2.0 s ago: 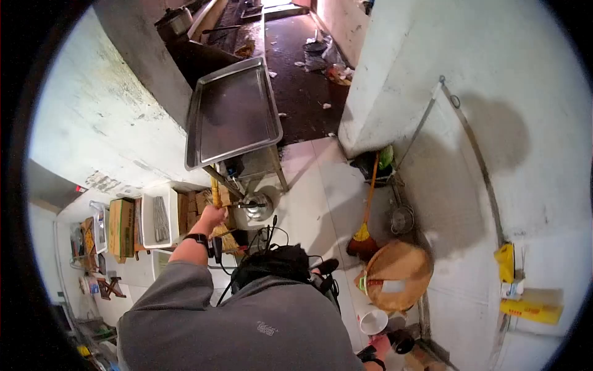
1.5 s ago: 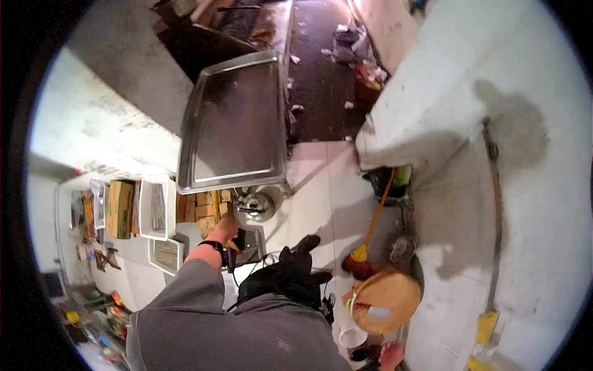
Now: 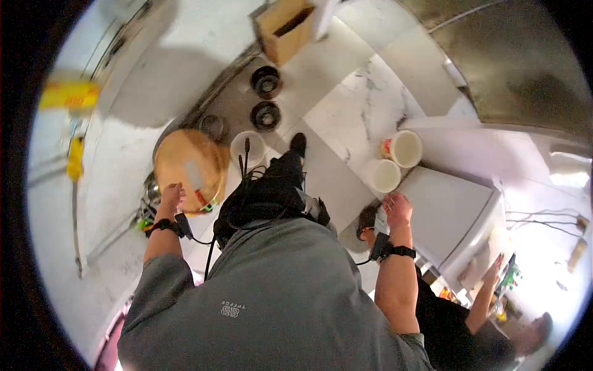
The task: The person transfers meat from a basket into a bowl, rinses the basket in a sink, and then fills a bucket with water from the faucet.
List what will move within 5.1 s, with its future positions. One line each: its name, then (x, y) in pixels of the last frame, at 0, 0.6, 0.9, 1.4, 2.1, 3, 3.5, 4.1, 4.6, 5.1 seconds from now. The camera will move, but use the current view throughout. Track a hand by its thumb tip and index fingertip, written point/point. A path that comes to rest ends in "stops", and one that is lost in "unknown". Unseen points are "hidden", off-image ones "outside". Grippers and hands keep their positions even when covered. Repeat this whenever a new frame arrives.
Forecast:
white plastic bucket with handle: (384, 176) (384, 176) (384, 176) (384, 176) (384, 176) (391, 173) (404, 174) (400, 180) (386, 199) (367, 251)
left hand: (179, 179)/(181, 182) outside (505, 23)/(501, 20) (513, 52)/(518, 47) (453, 111)/(452, 110) (424, 112)/(422, 111) (422, 110)/(421, 110) (422, 107)/(421, 108) (434, 128)/(433, 130) (466, 236)/(464, 238)
right hand: (399, 189)/(396, 189) (493, 82)/(489, 80) (500, 32)/(498, 33) (455, 112)/(449, 113) (368, 167)/(362, 160) (373, 191)/(371, 189) (391, 185)/(389, 182) (385, 192)/(385, 189) (362, 209)/(364, 204) (335, 255)/(338, 250)

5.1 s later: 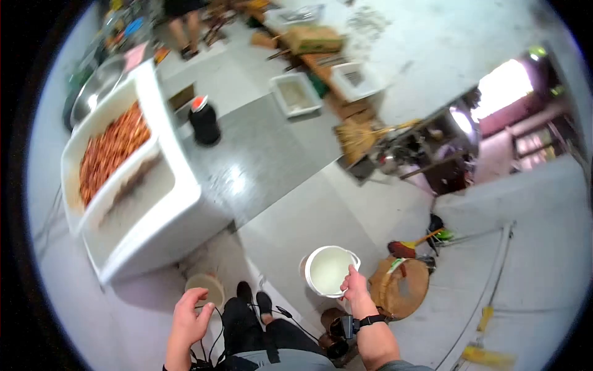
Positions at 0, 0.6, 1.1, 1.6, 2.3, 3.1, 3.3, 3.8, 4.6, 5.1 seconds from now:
white plastic bucket with handle: (330, 271) (404, 216) (374, 125) (351, 76) outside outside outside outside outside outside
left hand: (212, 303)/(206, 291) (309, 95)/(305, 86) unknown
right hand: (353, 262)/(350, 269) (428, 220)/(423, 223) unknown

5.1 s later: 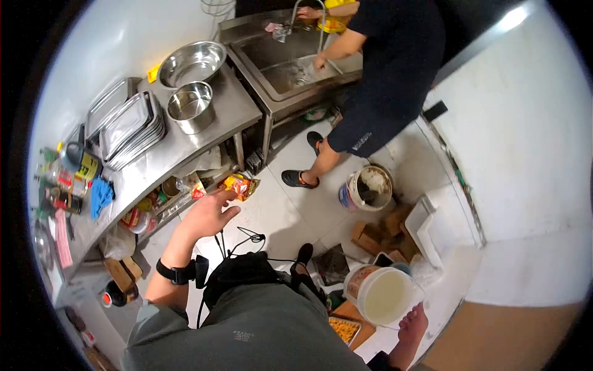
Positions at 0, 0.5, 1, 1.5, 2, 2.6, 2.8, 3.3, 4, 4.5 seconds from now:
white plastic bucket with handle: (381, 294) (397, 249) (406, 250) (411, 238) (414, 201) (393, 123) (383, 114) (379, 107) stops
left hand: (239, 208)/(236, 194) (312, 234)/(303, 218) (362, 246)/(357, 232) (402, 207)/(397, 196) (322, 135)/(314, 129) (306, 59)/(299, 61) (304, 71)/(296, 73) (300, 97)/(299, 94) (300, 76)/(297, 77) (290, 84)/(285, 86)
right hand: (422, 299)/(415, 308) (417, 242)/(416, 249) (426, 239)/(424, 245) (434, 228)/(432, 234) (437, 187)/(436, 194) (418, 115)/(420, 122) (402, 111)/(403, 114) (391, 102)/(391, 109) stops

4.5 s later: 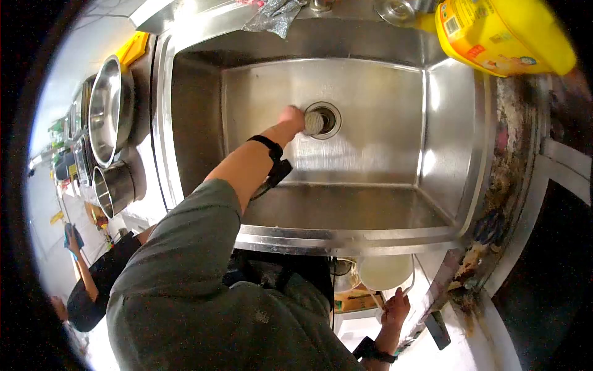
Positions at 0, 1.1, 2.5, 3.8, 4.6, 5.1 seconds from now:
white plastic bucket with handle: (385, 272) (348, 366) (134, 259) (142, 258) stops
round metal sink strainer: (313, 122) (271, 86) stops
left hand: (300, 121)/(294, 117) (250, 258)/(256, 241) (135, 263)/(150, 251) (128, 266)/(141, 262) (123, 267)/(134, 266) (123, 275)/(132, 267)
right hand: (399, 289)/(394, 292) outside (90, 335)/(104, 334) (87, 323)/(104, 321) (84, 320)/(102, 313) (91, 318)/(103, 304)

